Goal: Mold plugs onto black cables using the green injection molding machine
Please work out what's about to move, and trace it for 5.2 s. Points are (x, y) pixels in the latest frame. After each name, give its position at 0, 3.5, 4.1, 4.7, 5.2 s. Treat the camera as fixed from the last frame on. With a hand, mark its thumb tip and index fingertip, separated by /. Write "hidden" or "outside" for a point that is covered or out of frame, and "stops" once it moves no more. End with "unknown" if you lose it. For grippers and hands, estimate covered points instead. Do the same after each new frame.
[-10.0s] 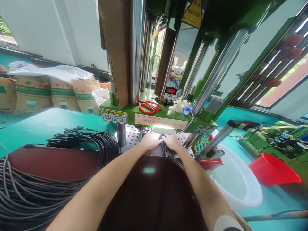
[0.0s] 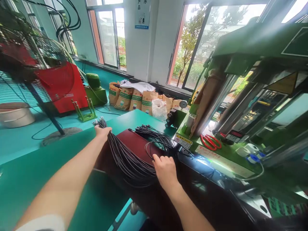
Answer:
large bundle of black cables: (132, 172) (136, 200) (149, 195) (146, 174) (173, 197)

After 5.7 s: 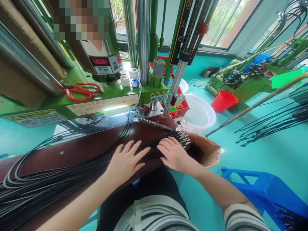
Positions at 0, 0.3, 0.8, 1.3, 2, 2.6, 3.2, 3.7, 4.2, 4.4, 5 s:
large bundle of black cables: (72, 180) (73, 178) (77, 177) (70, 179) (73, 178) (75, 176) (76, 170) (69, 175) stops
small bunch of black cables: hidden hidden hidden hidden hidden hidden hidden hidden (160, 153) (158, 160) (152, 120)
left hand: (142, 160)/(149, 148) (140, 155)/(146, 143) (143, 162)/(150, 147) (143, 159)/(145, 144) (140, 153)/(149, 143) (143, 153)/(151, 140) (144, 145)/(141, 143) (135, 140)/(135, 140) (140, 177)/(140, 183) (148, 185)/(146, 186) (145, 131)/(145, 132)
right hand: (163, 156)/(158, 150) (166, 150)/(174, 144) (159, 156)/(157, 140) (163, 149)/(158, 141) (169, 145)/(168, 141) (178, 143)/(181, 132) (158, 145)/(158, 130) (158, 158)/(151, 150) (162, 135)/(148, 136) (153, 147)/(139, 147) (161, 144)/(168, 153)

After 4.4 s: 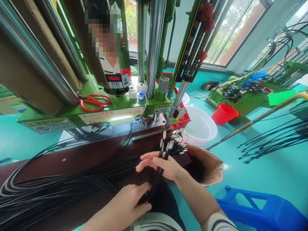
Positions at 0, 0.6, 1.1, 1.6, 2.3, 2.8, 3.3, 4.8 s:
small bunch of black cables: (159, 173) (155, 132) (162, 160) (156, 172) (150, 175) (133, 162) hidden (152, 168)
metal connector holder bar: (149, 133) (149, 133) (149, 133) (149, 133) (149, 133) (150, 136) (158, 147) (159, 146)
left hand: (147, 201)/(145, 203) (148, 143)/(148, 143) (153, 179)/(148, 189) (160, 172)/(162, 178) (157, 159)/(160, 165) (139, 156)/(141, 158) unknown
right hand: (155, 159)/(141, 158) (163, 156)/(169, 166) (170, 139)/(160, 138) (154, 144)/(142, 138) (146, 157)/(135, 154) (163, 136)/(163, 135) (162, 152)/(157, 153) (165, 154)/(160, 146)

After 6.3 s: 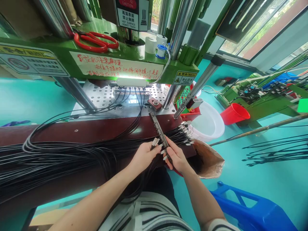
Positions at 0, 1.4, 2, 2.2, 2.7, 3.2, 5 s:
small bunch of black cables: (153, 153) (153, 155) (152, 154) (151, 154) (151, 151) (150, 154) (152, 138)
set of black cables on a holder: (131, 99) (131, 99) (131, 99) (131, 99) (131, 99) (131, 99) (118, 95)
left hand: (163, 146)/(159, 152) (148, 132)/(151, 134) (157, 137)/(151, 147) (156, 137)/(150, 147) (143, 130)/(141, 142) (149, 133)/(140, 145) (119, 115)/(117, 106)
right hand: (168, 147)/(165, 136) (169, 147)/(165, 136) (168, 150)/(163, 139) (166, 151)/(162, 139) (168, 148)/(162, 138) (166, 150)/(160, 140) (134, 89)/(134, 88)

